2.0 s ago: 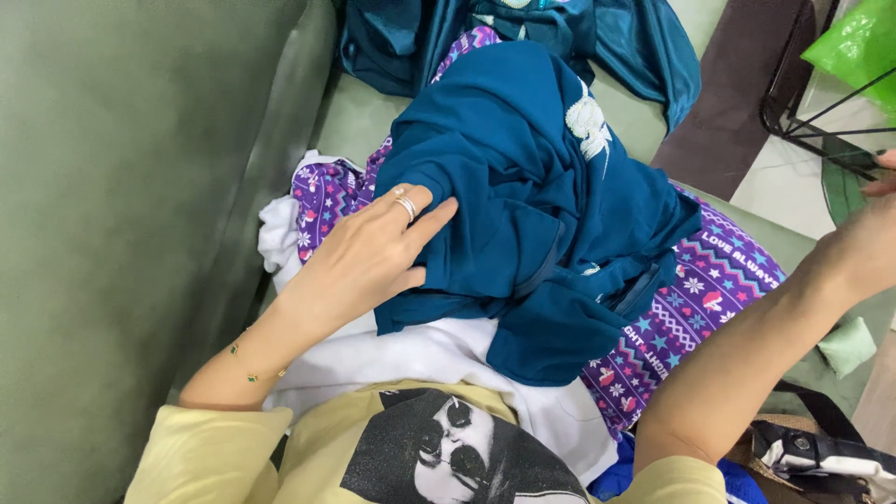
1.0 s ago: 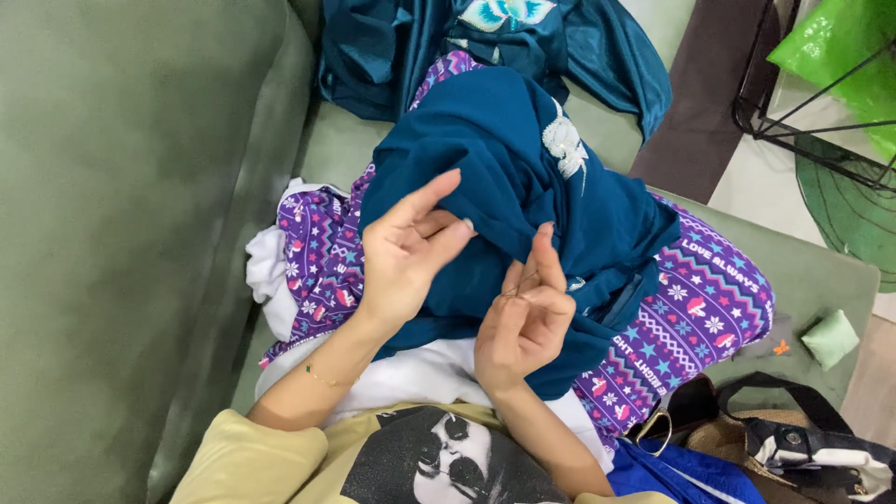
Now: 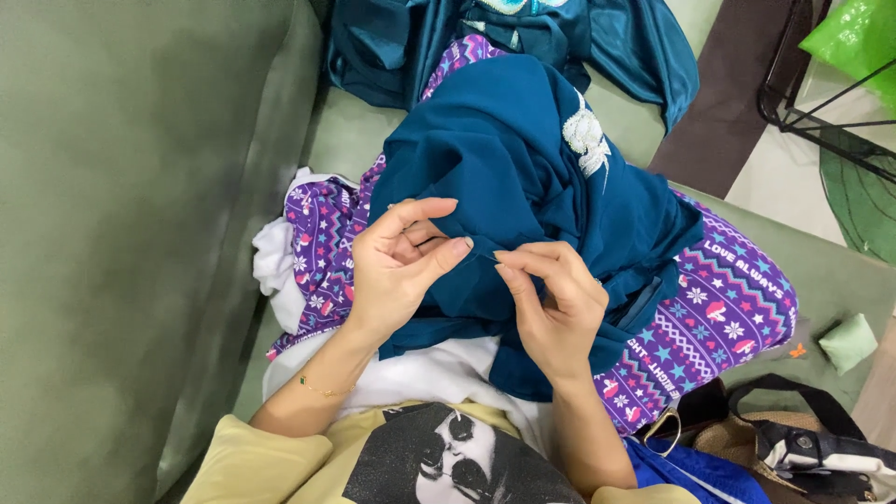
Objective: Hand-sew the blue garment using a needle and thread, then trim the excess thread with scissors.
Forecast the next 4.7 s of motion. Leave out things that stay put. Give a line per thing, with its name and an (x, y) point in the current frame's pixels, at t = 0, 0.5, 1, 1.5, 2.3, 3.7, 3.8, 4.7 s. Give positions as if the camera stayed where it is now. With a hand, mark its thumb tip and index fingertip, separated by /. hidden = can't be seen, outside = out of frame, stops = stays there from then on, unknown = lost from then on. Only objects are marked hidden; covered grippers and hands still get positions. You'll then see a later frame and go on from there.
sewing needle with thread: (489, 256) (488, 245) (483, 251) (482, 263) (481, 273) (479, 291) (480, 291) (487, 283)
left hand: (463, 247)/(449, 203) (459, 250)/(455, 223) (468, 255)/(462, 218) (473, 267)/(467, 221) (475, 280)/(473, 231) (477, 294)/(475, 251) (473, 293)/(472, 251) (464, 278)/(459, 234)
right hand: (502, 255)/(501, 252) (504, 253)/(498, 246) (507, 262)/(493, 255) (512, 265)/(493, 263) (507, 275)/(496, 276) (488, 301)/(488, 294) (487, 302)/(486, 295) (502, 289)/(498, 286)

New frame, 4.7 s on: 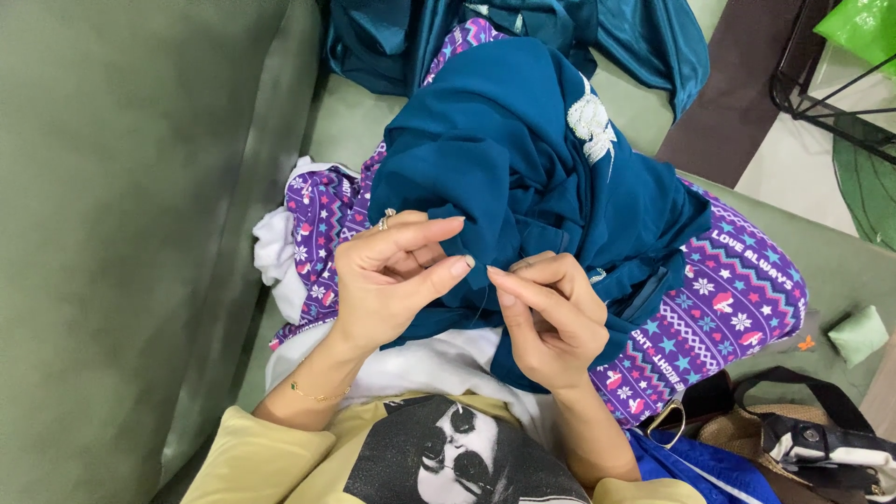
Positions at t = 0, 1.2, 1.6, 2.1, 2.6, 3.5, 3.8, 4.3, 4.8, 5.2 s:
sewing needle with thread: (486, 272) (490, 278) (487, 280) (487, 286) (485, 274) (479, 279) (479, 284) (481, 290) (492, 280) (519, 257)
left hand: (463, 267)/(458, 222) (475, 277)/(471, 235) (471, 281)/(467, 244) (473, 291)/(468, 241) (462, 274)/(455, 236) (464, 281)/(455, 241) (465, 290)/(459, 240) (468, 294)/(459, 247) (485, 278)/(482, 246) (493, 283)/(496, 247)
right hand: (502, 278)/(498, 275) (518, 282)/(506, 285) (498, 293)/(496, 291) (497, 292)/(498, 295) (507, 284)/(495, 282) (494, 293)/(490, 293) (502, 287)/(494, 292) (488, 291)/(492, 299) (506, 257)/(502, 278) (523, 261)/(531, 254)

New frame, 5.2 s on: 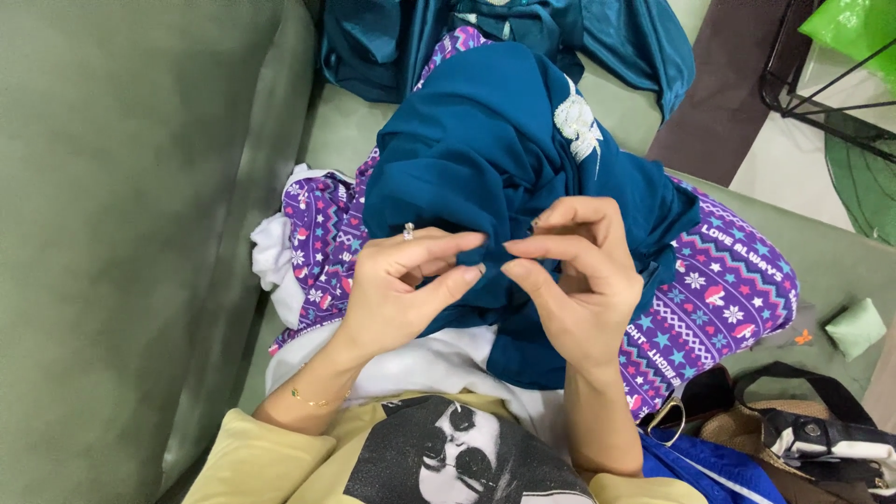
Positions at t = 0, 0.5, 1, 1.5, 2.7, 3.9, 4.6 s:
teal-blue garment with white floral embroidery: (518, 189) (512, 200) (517, 211) (524, 208) (530, 199) (514, 185) (514, 185)
sewing needle with thread: (503, 246) hidden hidden hidden (527, 280) (460, 239) (461, 249)
left hand: (480, 273)/(482, 238) (484, 318)/(505, 240) (457, 332)/(501, 219) (447, 314)/(520, 245) (467, 212)/(419, 127) (450, 243)/(443, 208) (452, 256)/(447, 212)
right hand: (506, 250)/(514, 243) (623, 170)/(616, 189) (774, 82)/(774, 95) outside/(851, 124) (535, 279)/(534, 287) (478, 253)/(476, 243) (470, 262)/(469, 255)

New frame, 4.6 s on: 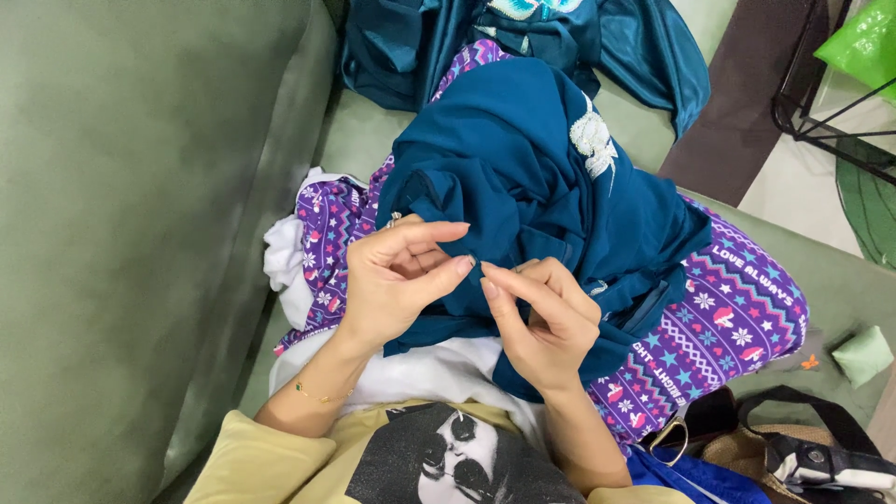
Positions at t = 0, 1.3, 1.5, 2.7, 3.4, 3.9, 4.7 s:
sewing needle with thread: (479, 262) (484, 280) (491, 274) (478, 286) (476, 299) (482, 301) (474, 277)
left hand: (468, 268)/(465, 224) (467, 283)/(456, 220) (463, 278)/(455, 229) (460, 288)/(453, 246) (465, 301)/(461, 252) (472, 307)/(470, 251) (465, 321)/(466, 272)
right hand: (486, 275)/(486, 268) (488, 285)/(493, 281) (495, 285)/(500, 283) (491, 298)/(489, 296) (482, 308)/(487, 311) (485, 301)/(495, 302) (479, 271)/(462, 244)

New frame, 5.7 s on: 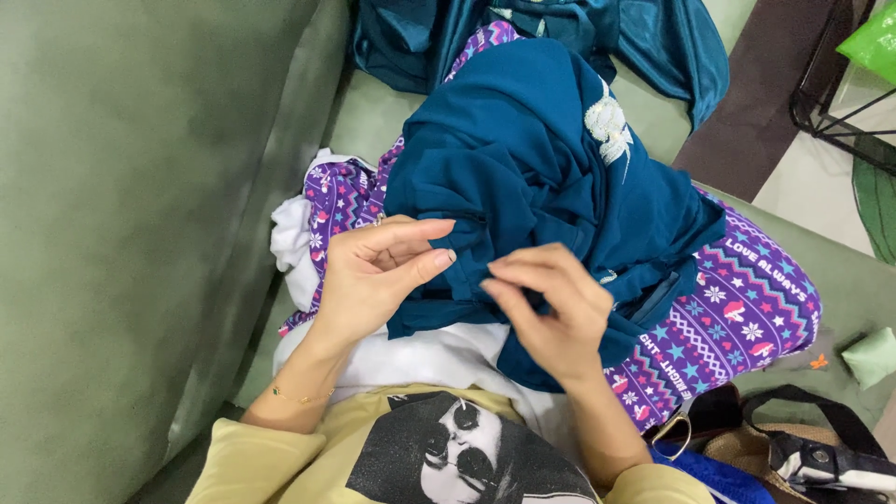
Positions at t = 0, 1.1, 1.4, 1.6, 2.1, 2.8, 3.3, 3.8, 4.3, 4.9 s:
left hand: (450, 257)/(451, 222) (456, 280)/(447, 227) (459, 287)/(449, 233) (456, 288)/(449, 240) (457, 291)/(450, 243) (457, 298)/(451, 251) (459, 303)/(457, 248) (455, 302)/(450, 257) (454, 304)/(453, 252) (438, 282)/(438, 253)
right hand: (484, 273)/(493, 271) (484, 302)/(480, 299) (481, 307)/(484, 304) (477, 310)/(481, 305) (484, 310)/(485, 306) (485, 313)/(485, 303) (494, 304)/(485, 308) (482, 305)/(478, 308) (482, 300)/(479, 307) (493, 289)/(476, 292)

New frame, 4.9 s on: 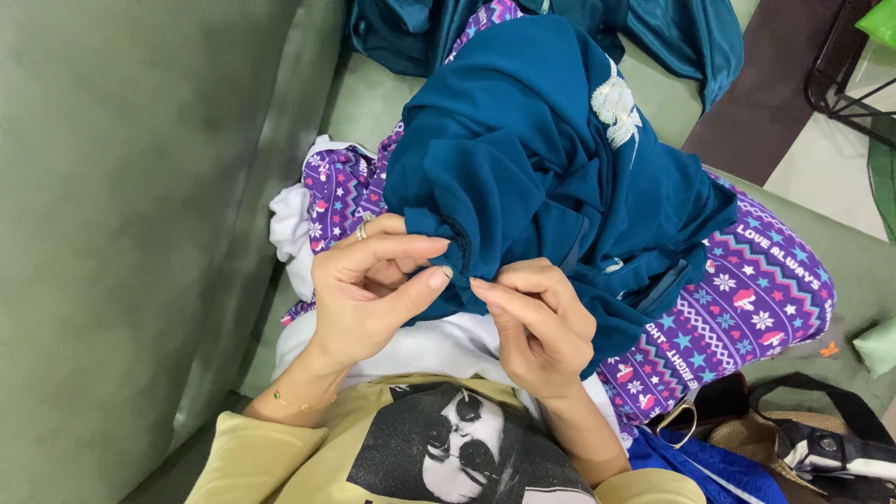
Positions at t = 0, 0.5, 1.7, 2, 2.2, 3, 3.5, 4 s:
teal-blue garment with white floral embroidery: (550, 176) (550, 176) (550, 182) (550, 189) (549, 192) (523, 224) (514, 227) (531, 228)
sewing needle with thread: (466, 279) (464, 281) (472, 298) (478, 295) (487, 256) (610, 238) hidden hidden
left hand: (437, 275)/(436, 246) (442, 286)/(437, 252) (462, 304)/(464, 272) (476, 314)/(483, 283) (470, 285)/(461, 292) (483, 331)/(485, 272) (463, 297)/(485, 303) (451, 318)/(494, 265)
right hand: (493, 283)/(475, 286) (490, 287)/(475, 291) (495, 294)/(474, 307) (487, 284)/(483, 295) (493, 277)/(502, 284) (652, 204)/(640, 223) (643, 199)/(637, 221) outside

